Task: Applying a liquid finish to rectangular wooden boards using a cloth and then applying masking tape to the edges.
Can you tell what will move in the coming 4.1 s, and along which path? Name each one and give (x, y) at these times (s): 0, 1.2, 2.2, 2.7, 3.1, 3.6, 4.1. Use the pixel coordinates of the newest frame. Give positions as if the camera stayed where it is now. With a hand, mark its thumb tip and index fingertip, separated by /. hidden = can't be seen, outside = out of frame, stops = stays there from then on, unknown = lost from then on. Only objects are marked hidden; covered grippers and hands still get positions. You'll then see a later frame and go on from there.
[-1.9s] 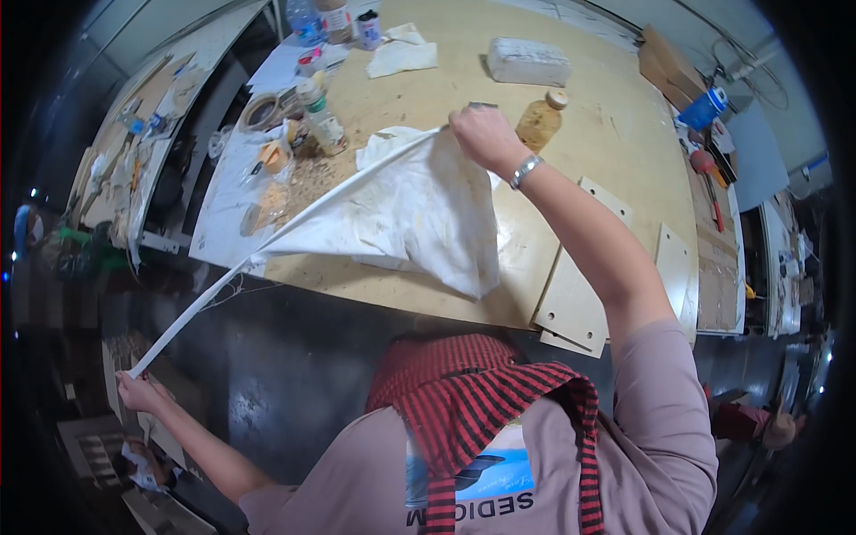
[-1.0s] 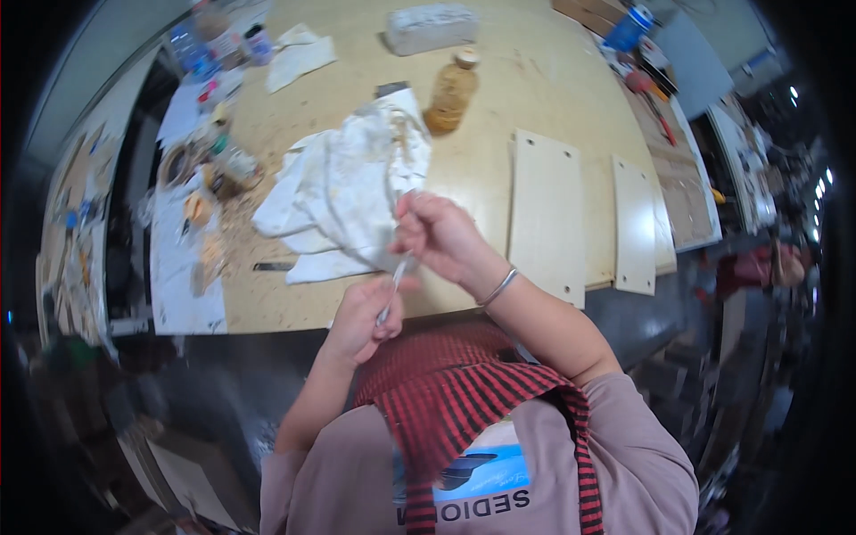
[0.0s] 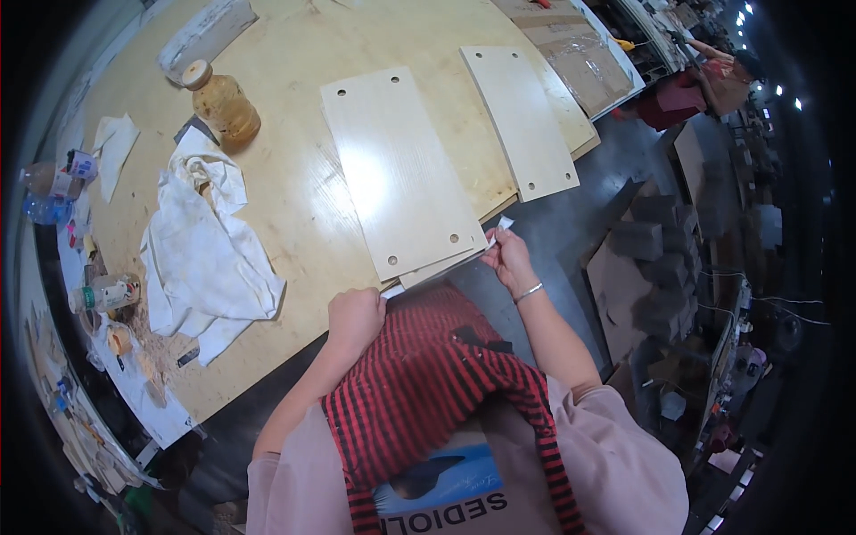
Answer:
large stained white cloth: (214, 261) (203, 267) (258, 261) (256, 274) (239, 265) (168, 260) (133, 253)
narrow white cloth strip: (441, 273) (393, 239) (255, 210) stops
left hand: (383, 300)/(373, 306) (248, 244)/(229, 243) (232, 289)/(230, 281) (224, 239)/(222, 221) (182, 251)/(180, 240) (37, 278)/(33, 261) unknown
right hand: (498, 228)/(487, 235) (399, 217)/(385, 256) (264, 223)/(261, 215) (246, 261)/(235, 252) (216, 238)/(212, 237) (115, 258)/(127, 246) (198, 222)/(202, 205)

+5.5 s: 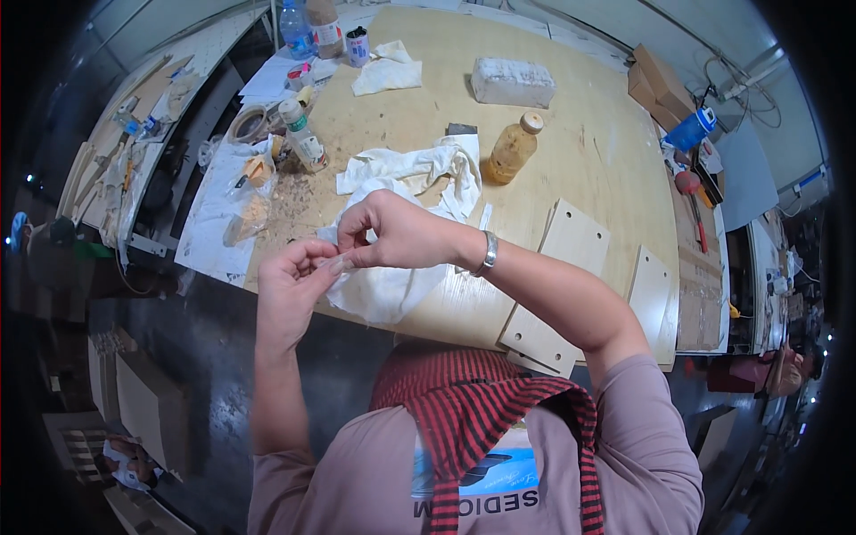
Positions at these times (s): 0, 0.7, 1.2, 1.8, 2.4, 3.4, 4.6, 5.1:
large stained white cloth: (381, 274) (388, 264) (387, 258) (399, 220) (408, 235) (407, 214) stops
narrow white cloth strip: (486, 218) (486, 218) (486, 218) (486, 218) (486, 218) (480, 236) (503, 243) (515, 249)
narrow white cloth strip: hidden hidden (327, 253) (194, 422) (256, 428) (533, 317) (547, 314) (544, 311)
left hand: (341, 269)/(338, 251) (358, 246)/(355, 258) (305, 215)/(301, 233) (153, 438)/(160, 447) (208, 377)/(212, 392) (463, 272)/(459, 265) (534, 289)/(546, 275) (533, 301)/(536, 300)
right hand: (348, 268)/(355, 262) (368, 276)/(379, 266) (403, 290)/(404, 283) (496, 157)/(494, 155) (386, 178)/(398, 178) (542, 300)/(530, 309) (544, 290)/(532, 295) (548, 301)/(540, 293)

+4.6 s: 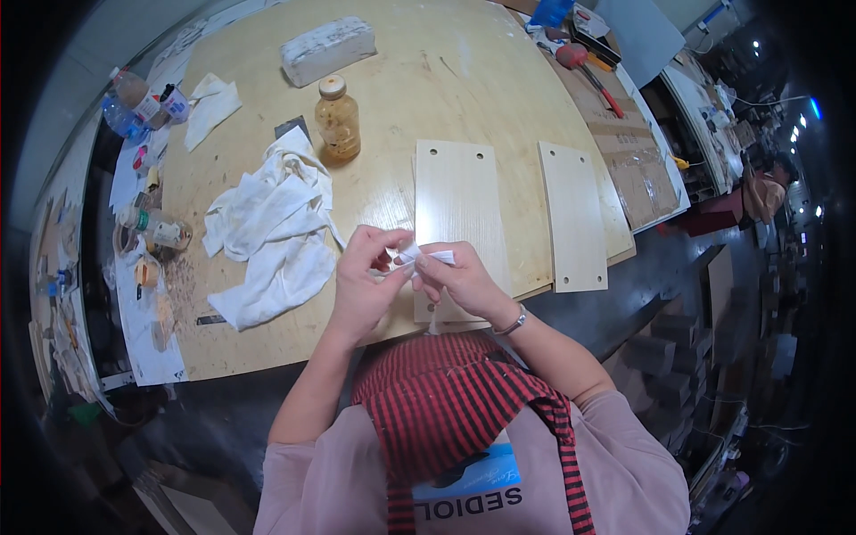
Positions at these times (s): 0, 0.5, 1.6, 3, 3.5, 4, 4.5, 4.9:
narrow white cloth strip: (341, 239) (351, 242) (378, 270) (393, 276) (392, 265) (397, 270) (394, 254) (388, 258)
narrow white cloth strip: (433, 284) (429, 282) (413, 319) (418, 280) (417, 279) (418, 298) (406, 298) (423, 296)
left hand: (406, 265)/(411, 244) (406, 281)/(410, 278) (371, 256)/(374, 256) (382, 275)/(385, 274) (410, 289)/(405, 280) (412, 304)/(408, 293) (394, 285)/(394, 284) (405, 296)/(405, 290)
right hand: (415, 261)/(407, 271) (428, 270)/(416, 265) (408, 310)/(396, 302) (428, 266)/(414, 263) (425, 279)/(411, 264) (424, 299)/(407, 285) (417, 324)/(399, 324) (426, 272)/(424, 261)

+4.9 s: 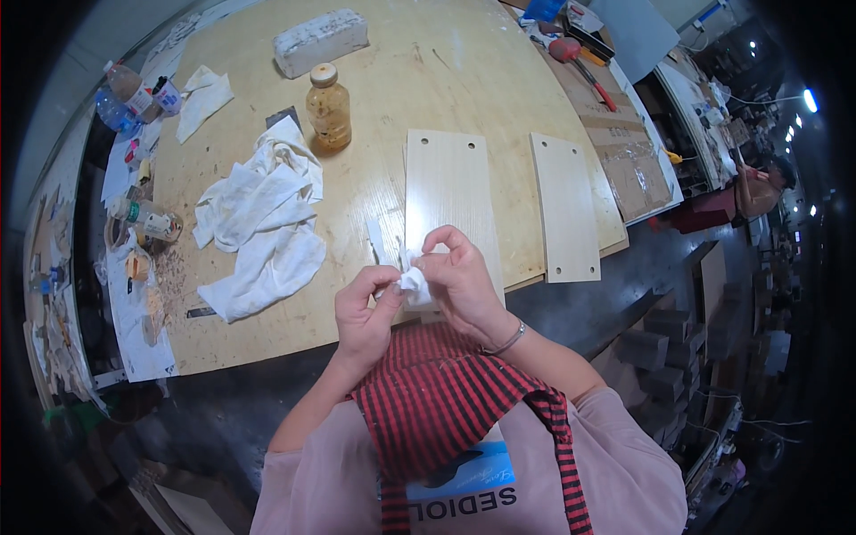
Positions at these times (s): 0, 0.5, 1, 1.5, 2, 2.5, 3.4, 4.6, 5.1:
narrow white cloth strip: (379, 245) (382, 247) (377, 255) (371, 263) (366, 271) (394, 263) (363, 271) (396, 296) (390, 304)
narrow white cloth strip: (415, 284) (417, 296) (413, 298) (425, 305) (420, 285) (417, 292) (426, 322) (473, 343) (472, 321)
left hand: (396, 283)/(396, 277) (405, 293)/(401, 288) (405, 293)/(407, 287) (405, 306)/(415, 295) (407, 297)/(405, 293) (407, 287)/(409, 278) (388, 317)/(384, 319) (428, 345)/(431, 335) (386, 334)/(380, 337)
right hand: (418, 259)/(416, 248) (420, 293)/(417, 282) (420, 300)/(418, 293) (427, 299)/(424, 284) (419, 279)/(419, 269) (422, 277)/(419, 268) (424, 304)/(422, 304) (494, 313)/(492, 317) (497, 300)/(497, 312)

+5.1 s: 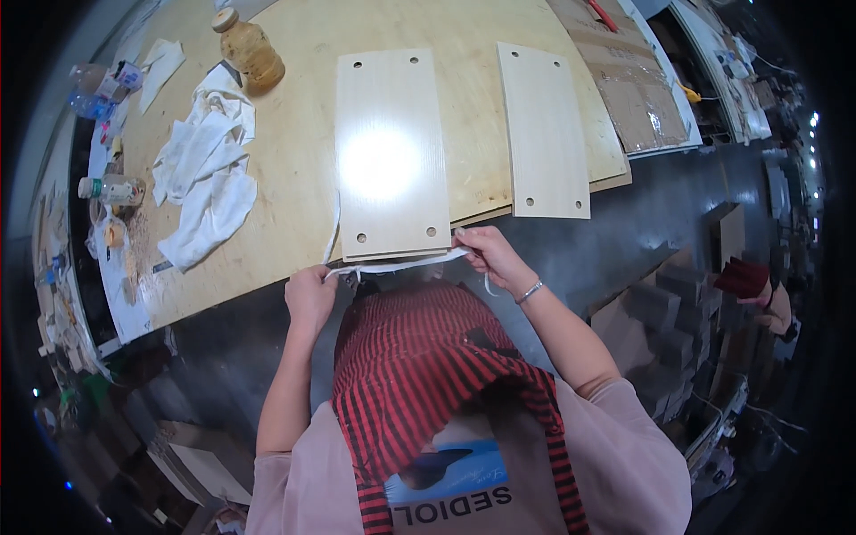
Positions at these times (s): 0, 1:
narrow white cloth strip: (332, 241) (361, 271)
left hand: (334, 274)/(330, 278) (356, 263)/(360, 264)
right hand: (456, 236)/(456, 251) (461, 210)/(447, 223)

